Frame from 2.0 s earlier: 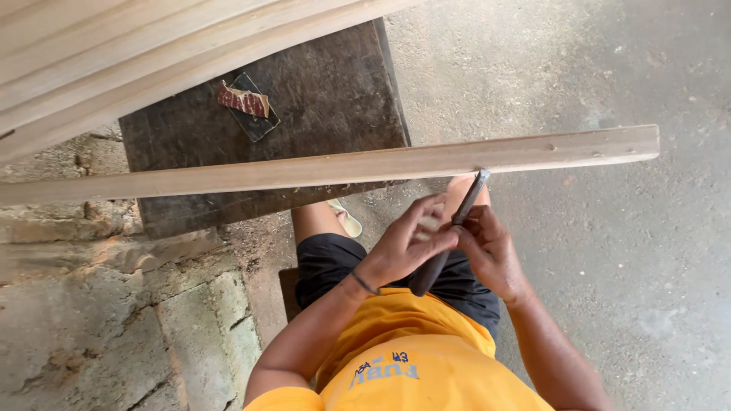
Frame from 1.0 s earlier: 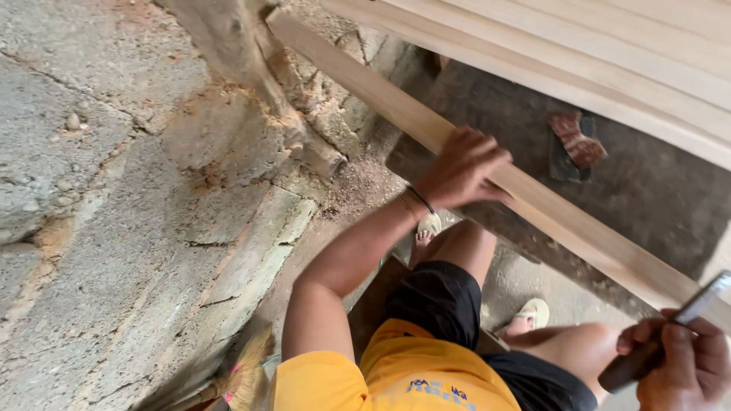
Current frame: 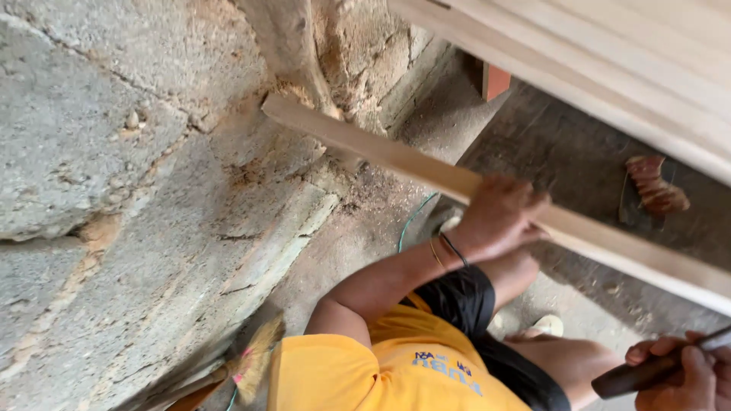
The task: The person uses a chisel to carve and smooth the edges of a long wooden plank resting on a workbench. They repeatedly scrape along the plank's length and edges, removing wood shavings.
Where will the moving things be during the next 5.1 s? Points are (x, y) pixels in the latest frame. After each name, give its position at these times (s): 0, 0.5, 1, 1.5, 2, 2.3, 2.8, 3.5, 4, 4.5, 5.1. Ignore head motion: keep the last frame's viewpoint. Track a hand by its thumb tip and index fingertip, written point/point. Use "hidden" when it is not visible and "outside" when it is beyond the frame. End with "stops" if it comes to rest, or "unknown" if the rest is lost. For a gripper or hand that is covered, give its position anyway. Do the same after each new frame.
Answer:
chisel with dark handle: (668, 364) (615, 375) (550, 313) (564, 299) (552, 270) (514, 253) (505, 249) (500, 243) (512, 248) (494, 241) (518, 258)
long narrow wooden plank: (560, 225) (537, 201) (529, 200) (537, 207) (466, 186) stops
left hand: (547, 231)/(538, 199) (388, 156)/(375, 123) (377, 162)/(365, 130) (377, 164)/(363, 132) (375, 165)/(362, 148) (452, 231)/(457, 217) (459, 207)/(462, 211) (451, 204)/(455, 208) (460, 209)/(464, 212) (452, 212)/(451, 215) (377, 178)/(363, 177)
right hand: (691, 349)/(689, 336) (631, 361)/(621, 346) (533, 321)/(542, 292) (547, 315)/(552, 288) (545, 299)/(550, 274) (520, 282)/(519, 257) (518, 284)/(519, 249) (512, 272)/(520, 244) (520, 277)/(529, 249) (509, 274)/(517, 247) (527, 288)/(536, 259)

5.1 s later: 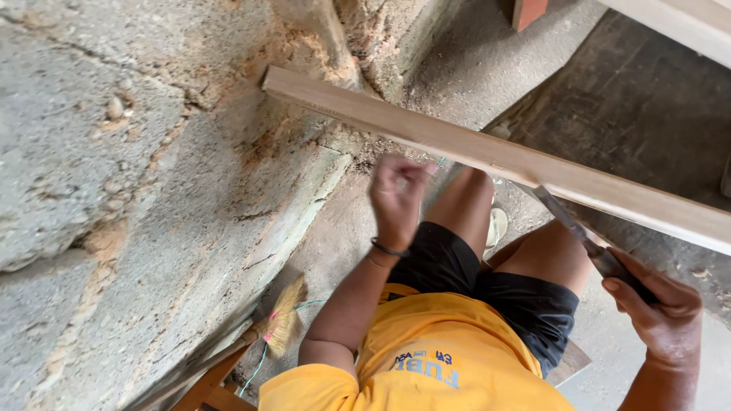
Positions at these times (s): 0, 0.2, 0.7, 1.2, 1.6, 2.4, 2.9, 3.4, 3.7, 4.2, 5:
chisel with dark handle: (594, 248) (577, 243) (464, 194) (431, 182) (434, 180) (419, 172) (417, 171) (428, 177) (393, 164) (425, 179) (396, 166)
left hand: (433, 168)/(415, 166) (365, 137)/(323, 123) (333, 126)/(332, 101) (388, 145)/(381, 143) (388, 144)/(382, 141) (371, 139)/(367, 138) (369, 137)/(365, 140) (376, 140)/(372, 141) (351, 132)/(347, 128) (380, 142)/(378, 146) (351, 129)/(350, 131)
right hand: (606, 282)/(617, 250) (588, 278)/(596, 245) (482, 231)/(484, 198) (453, 218)/(452, 188) (453, 216)/(453, 186) (444, 207)/(440, 178) (445, 203)/(440, 176) (452, 205)/(449, 178) (417, 193)/(409, 170) (443, 209)/(433, 185) (414, 198)/(406, 173)

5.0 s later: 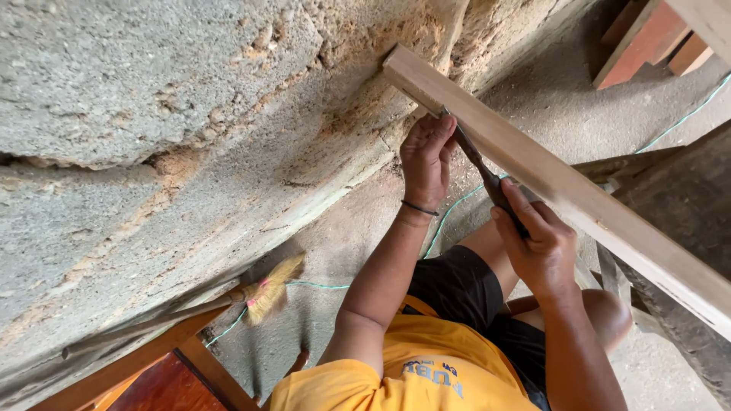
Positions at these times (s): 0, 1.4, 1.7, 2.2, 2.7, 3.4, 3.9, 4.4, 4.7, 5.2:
chisel with dark handle: (487, 175) (457, 154) (455, 150) (456, 154) (443, 140) (478, 172) (469, 169) (447, 150) (486, 182) (478, 173)
left hand: (448, 123)/(446, 125) (421, 102)/(419, 106) (419, 102)/(418, 103) (416, 98)/(415, 101) (407, 86)/(403, 92) (444, 118)/(440, 120) (433, 116)/(432, 120) (415, 102)/(413, 107) (452, 125)/(449, 127) (447, 117)/(444, 123)
right hand: (497, 212)/(504, 184) (470, 191)/(474, 164) (468, 190)/(472, 162) (464, 188)/(468, 161) (455, 179)/(459, 152) (485, 209)/(491, 183) (478, 204)/(481, 178) (465, 189)/(466, 165) (492, 220)/(501, 193) (486, 214)/(495, 186)

